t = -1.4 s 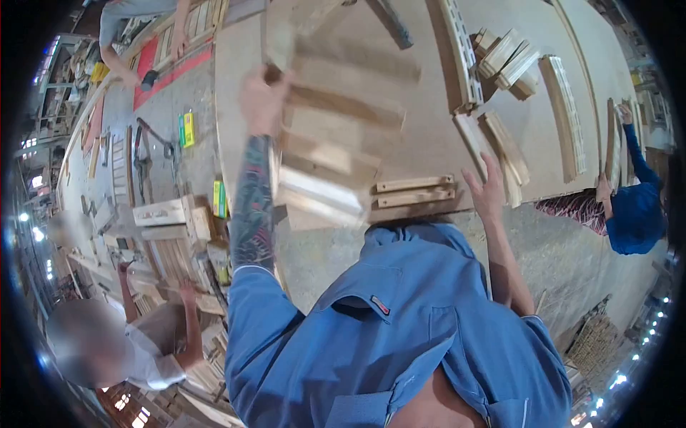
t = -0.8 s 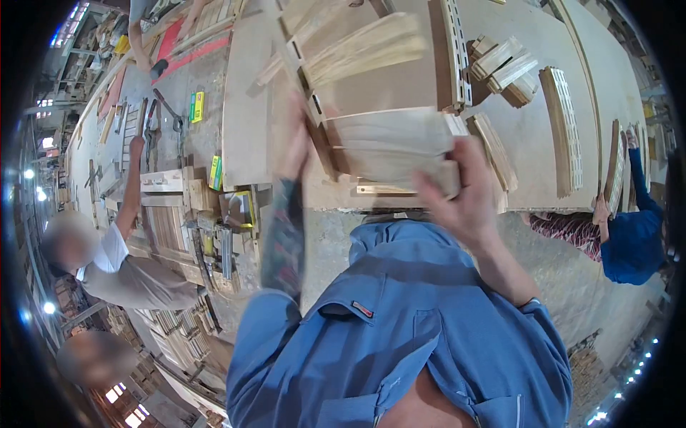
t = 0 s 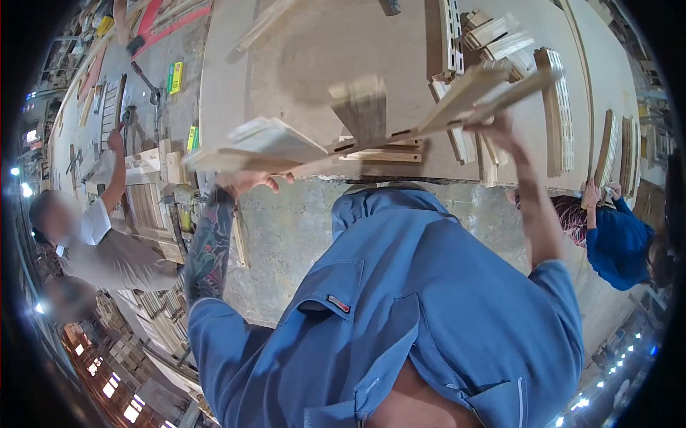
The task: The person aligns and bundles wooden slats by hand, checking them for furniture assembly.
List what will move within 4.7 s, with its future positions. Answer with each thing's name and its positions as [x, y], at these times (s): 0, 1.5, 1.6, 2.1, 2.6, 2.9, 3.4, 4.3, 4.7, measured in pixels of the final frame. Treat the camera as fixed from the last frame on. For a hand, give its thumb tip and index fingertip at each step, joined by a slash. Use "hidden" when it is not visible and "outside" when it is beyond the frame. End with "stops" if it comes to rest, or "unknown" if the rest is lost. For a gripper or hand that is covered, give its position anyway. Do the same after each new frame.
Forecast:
slotted rail with fitted wooden slats: [359, 134] [385, 142] [385, 142] [373, 141] [369, 143] [376, 147] [396, 148] [395, 153] [371, 154]
wooden slat: hidden [483, 119] [514, 102] [330, 152] [317, 159] [335, 162] hidden hidden hidden
wooden slat: [488, 160] [488, 160] [488, 160] [488, 160] [488, 160] [488, 160] [494, 122] [501, 97] [422, 131]
left hand: [278, 146]/[298, 159] [253, 170]/[223, 161] [265, 160]/[234, 129] [296, 161]/[294, 142] [289, 158]/[290, 141] [290, 158]/[291, 143] [287, 164]/[284, 139] [305, 167]/[301, 131] [321, 166]/[316, 145]
right hand: [466, 128]/[467, 110] [515, 146]/[512, 143] [555, 129]/[548, 119] [340, 125]/[356, 120] [334, 150]/[336, 142] [474, 125]/[473, 102] [503, 147]/[513, 141] [523, 95]/[522, 100] [445, 104]/[454, 95]

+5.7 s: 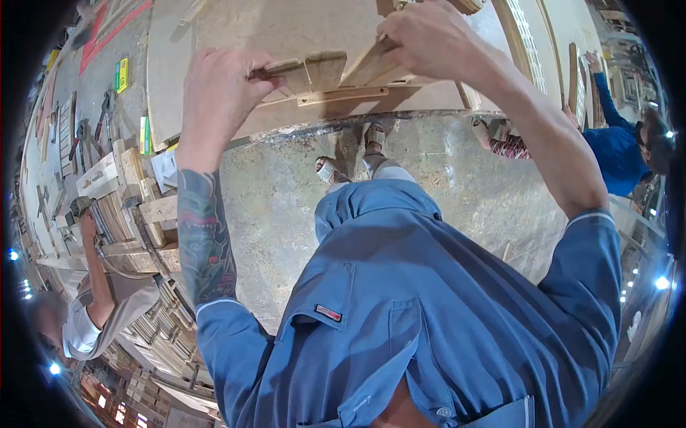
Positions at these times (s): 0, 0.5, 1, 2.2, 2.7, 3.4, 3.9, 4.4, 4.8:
slotted rail with fitted wooden slats: [327, 78] [326, 66] [435, 73] [408, 79] [410, 70] [411, 72] [417, 77] [411, 71] [409, 67]
wooden slat: [367, 62] [358, 54] [410, 63] hidden hidden hidden hidden hidden hidden
wooden slat: [467, 96] [463, 81] [459, 66] [448, 57] [436, 60] [456, 56] [450, 60] [447, 53] [442, 49]
left hand: [276, 79]/[269, 65] [272, 73]/[265, 61] [375, 48]/outside [400, 54]/[389, 43] stops
right hand: [398, 51]/[404, 46] [386, 54]/[389, 52] [459, 104]/[478, 92] [457, 35]/[450, 23] [444, 45]/[446, 40] [478, 29]/[472, 25] [470, 39]/[463, 30] [461, 36]/[461, 25] [454, 33]/[454, 22]

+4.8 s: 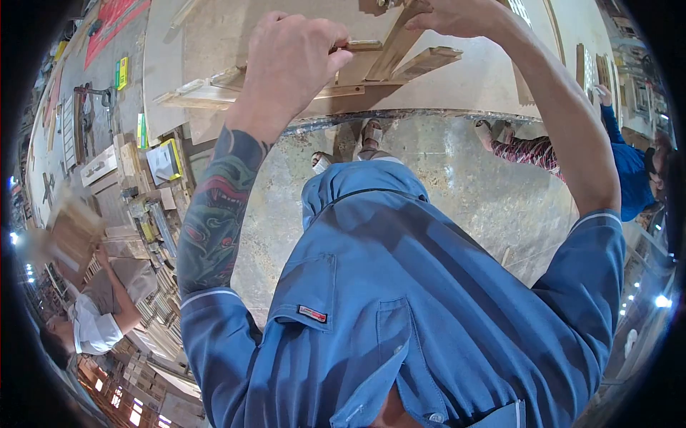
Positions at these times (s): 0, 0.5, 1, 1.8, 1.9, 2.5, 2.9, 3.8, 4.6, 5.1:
slotted rail with fitted wooden slats: [352, 67] [350, 70] [304, 82] [222, 23] [214, 12] outside stops
wooden slat: [397, 45] [391, 64] [344, 73] hidden hidden hidden hidden hidden hidden hidden
long slotted wooden rail: outside outside outside outside outside outside outside [270, 69] [321, 101] [321, 101]
long slotted wooden rail: outside outside outside outside outside outside outside [207, 10] stops
left hand: [345, 53]/[335, 43] [347, 59]/[339, 50] [200, 143]/[210, 132] [162, 52]/[202, 21] [161, 40]/[194, 12] outside outside [211, 110]/[200, 103] [298, 49]/[293, 30] outside
right hand: [417, 25]/[420, 14] [411, 65]/[407, 55] [403, 100]/[405, 86] [318, 5]/[321, 10] [314, 18]/[317, 22] [385, 28]/[398, 26] [323, 51]/[326, 43] [342, 34]/outside [397, 44]/[403, 30] outside

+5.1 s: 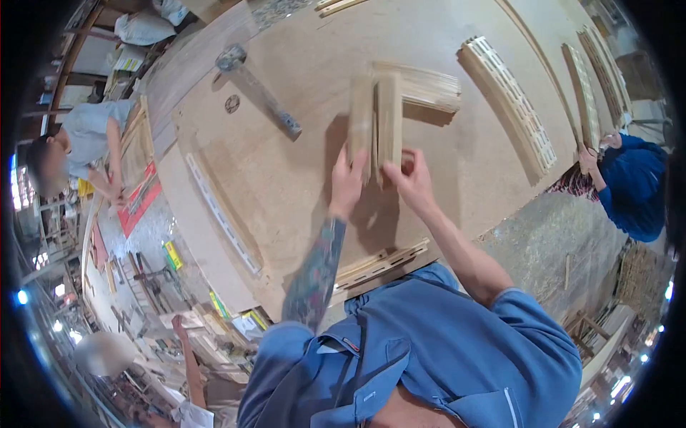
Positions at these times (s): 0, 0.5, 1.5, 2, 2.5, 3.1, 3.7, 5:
stack of wooden slats: [361, 123] [304, 198] [292, 217] [292, 217] [292, 217] [292, 217] [292, 217] hidden
stack of wooden slats: [389, 123] [353, 175] [365, 185] stops
brown wooden slat: hidden hidden [333, 203] [332, 202] [331, 246] [280, 294] [294, 309] hidden
pale wooden slat: hidden hidden [286, 221] [286, 221] [286, 221] [286, 221] [286, 221] [304, 297]
wooden slat: hidden hidden [262, 216] [264, 237] stops
left hand: [363, 150]/[352, 137] [319, 218]/[292, 213] [276, 230]/[260, 233] [276, 253]/[262, 247] [247, 325]/[239, 318] [213, 366]/[206, 354] [282, 335]/[272, 322] [253, 344]/[250, 319]
right hand: [390, 162]/[400, 150] [354, 203]/[373, 187] [381, 183]/[398, 176] [315, 175]/[314, 153] [322, 284]/[321, 268] [280, 318]/[277, 308] [293, 311]/[279, 299] [305, 305]/[298, 300]

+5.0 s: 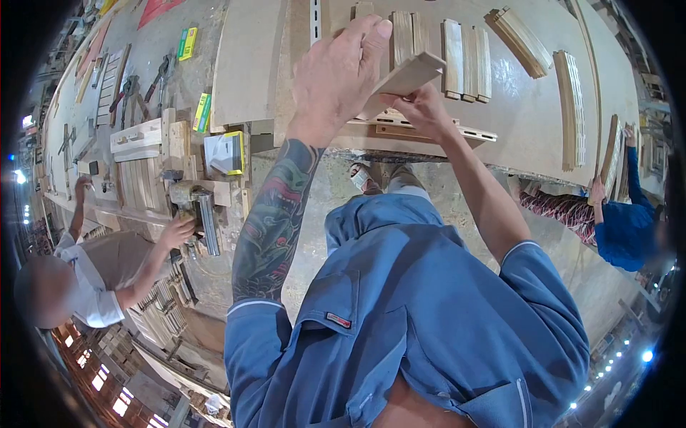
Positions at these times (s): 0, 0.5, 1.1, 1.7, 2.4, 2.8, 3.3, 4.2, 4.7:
pale wooden slat: [400, 83] [368, 81] hidden hidden hidden hidden hidden hidden hidden
wooden slat: [364, 13] [364, 13] [376, 42] [404, 104] hidden hidden [408, 126] [414, 122] hidden
wooden slat: [419, 34] [419, 34] [419, 34] [419, 34] [421, 54] [442, 71] [476, 92] [474, 102] [429, 113]
left hand: [386, 30]/[374, 26] [416, 60]/[392, 59] [414, 60]/[390, 61] [421, 53]/[392, 61] [446, 67]/[410, 52] [449, 67]/[407, 52] [443, 68]/[405, 58] [446, 68]/[400, 55] [442, 62]/[408, 54]
right hand: [387, 98]/[382, 89] [370, 122]/[363, 105] [368, 51]/[377, 52] [401, 112]/[398, 105] [413, 18]/[422, 11] [434, 91]/[434, 86] [466, 89]/[463, 85] [451, 104]/[444, 100] [424, 129]/[425, 116]

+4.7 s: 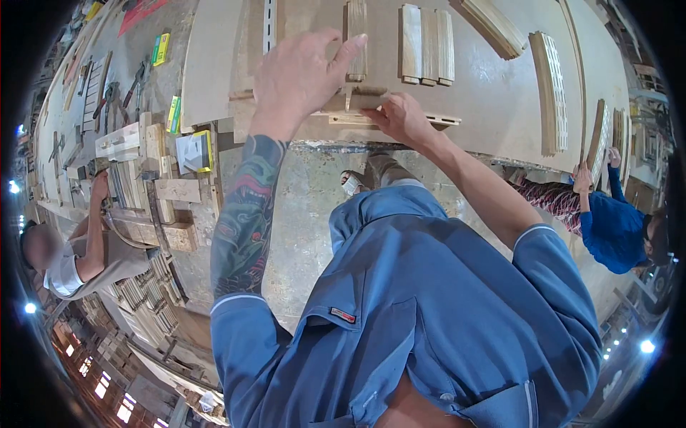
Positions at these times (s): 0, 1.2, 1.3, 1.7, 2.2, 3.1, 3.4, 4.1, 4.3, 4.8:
wooden slat: [357, 37] [435, 83] [443, 89] [452, 83] [421, 83] hidden hidden hidden hidden hidden
wooden slat: [445, 47] [445, 47] [445, 47] [445, 47] [445, 47] [444, 50] [467, 48] [438, 94] [432, 107] [435, 107]
pale wooden slat: [411, 44] [411, 44] [411, 44] [411, 44] [411, 44] [411, 44] [411, 44] [411, 44] [411, 44] [351, 47]
left hand: [360, 43]/[333, 40] [363, 46]/[327, 45] [368, 47]/[328, 44] [368, 43]/[329, 44] [365, 46]/[327, 42] [440, 61]/[413, 52] [441, 57]/[409, 50] [445, 62]/[408, 57] stops
right hand: [371, 115]/[373, 103] [467, 114]/[430, 93] [471, 119]/[436, 100] [474, 97]/[439, 81] [403, 106]/[399, 93] [444, 18]/[443, 8] [464, 42]/[462, 39] [425, 110]/[421, 99] [421, 119]/[419, 106] [370, 77]/[364, 51]

